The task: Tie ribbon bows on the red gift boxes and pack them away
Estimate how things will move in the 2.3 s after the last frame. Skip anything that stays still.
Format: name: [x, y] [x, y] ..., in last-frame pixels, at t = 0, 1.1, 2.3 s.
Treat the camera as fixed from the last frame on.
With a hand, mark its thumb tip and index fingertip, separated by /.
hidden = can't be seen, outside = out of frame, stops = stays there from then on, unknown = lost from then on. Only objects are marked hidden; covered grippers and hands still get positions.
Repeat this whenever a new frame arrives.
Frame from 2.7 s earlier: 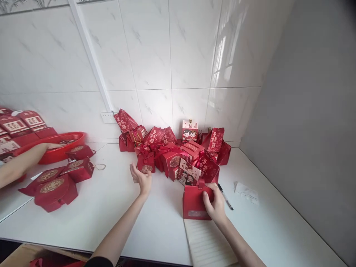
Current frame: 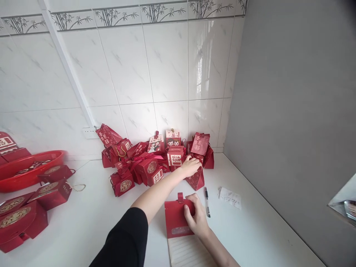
red gift box with clear window and ribbon loop: [179, 218] [191, 192] [194, 208]
red tapered gift box with gold lettering and flowers: [194, 173] [130, 154] [130, 154]
left hand: [195, 169]/[203, 169] [185, 172]/[188, 173] [192, 189]/[195, 189]
right hand: [188, 205]/[185, 201] [199, 179]/[198, 177] [197, 192]/[198, 195]

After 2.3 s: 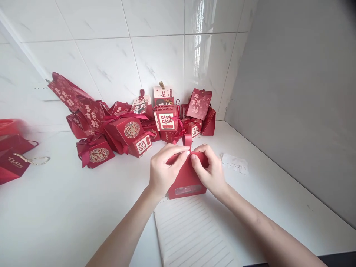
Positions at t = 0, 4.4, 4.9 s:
red gift box with clear window and ribbon loop: [187, 177] [184, 185] [184, 186]

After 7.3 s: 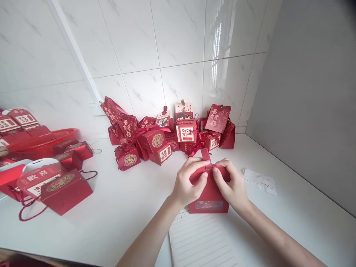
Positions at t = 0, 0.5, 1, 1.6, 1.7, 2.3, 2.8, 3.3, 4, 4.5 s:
red gift box with clear window and ribbon loop: [209, 191] [218, 174] [216, 176] [207, 192] stops
lined notebook: [201, 240] [207, 243] [226, 239] stops
left hand: [205, 172]/[211, 161] outside/[217, 250] [230, 196]/[235, 204] [205, 168]/[206, 171] [205, 168]/[209, 169] [206, 168]/[213, 165] [206, 170]/[214, 164] stops
right hand: [216, 168]/[216, 173] [233, 156]/[232, 159] [226, 160]/[226, 164] [214, 172]/[215, 176] stops

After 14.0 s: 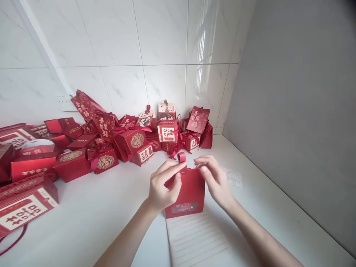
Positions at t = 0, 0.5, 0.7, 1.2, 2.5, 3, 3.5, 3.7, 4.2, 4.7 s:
red gift box with clear window and ribbon loop: [187, 193] [183, 194] [183, 194] [183, 195] [214, 172] [196, 167] [198, 168] [200, 170] [190, 151] [190, 156]
left hand: [178, 173]/[190, 164] [180, 172]/[190, 166] [181, 172]/[190, 166] [181, 172]/[189, 165] [198, 193]/[180, 156] [169, 162]/[175, 150] [161, 164]/[177, 154] [168, 175]/[181, 153] [179, 182]/[169, 154] [179, 178]/[177, 158]
right hand: [202, 165]/[194, 164] [190, 170]/[188, 173] [190, 170]/[189, 175] [191, 171]/[189, 175] [225, 151]/[221, 147] [204, 161]/[208, 169] [221, 150]/[223, 166] [224, 150]/[230, 168] [215, 166]/[202, 150] [214, 167]/[204, 153]

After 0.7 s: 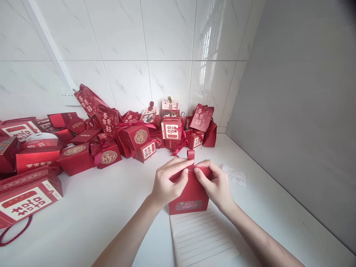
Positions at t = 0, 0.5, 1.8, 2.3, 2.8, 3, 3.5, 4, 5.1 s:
red gift box with clear window and ribbon loop: [189, 191] [188, 192] [220, 169] [201, 164] [203, 165] [205, 167] [197, 148] [196, 154] [206, 172]
left hand: [187, 168]/[197, 162] [186, 168]/[195, 161] [203, 191]/[186, 152] [175, 158]/[180, 146] [166, 160]/[182, 151] [174, 171]/[186, 150] [185, 179]/[174, 150] [183, 175]/[181, 155] [192, 189]/[188, 165]
right hand: [196, 167]/[194, 172] [196, 168]/[194, 172] [232, 149]/[227, 145] [208, 159]/[212, 167] [228, 148]/[229, 164] [231, 148]/[236, 167] [222, 163]/[208, 147] [221, 165]/[210, 150] [227, 148]/[224, 156]

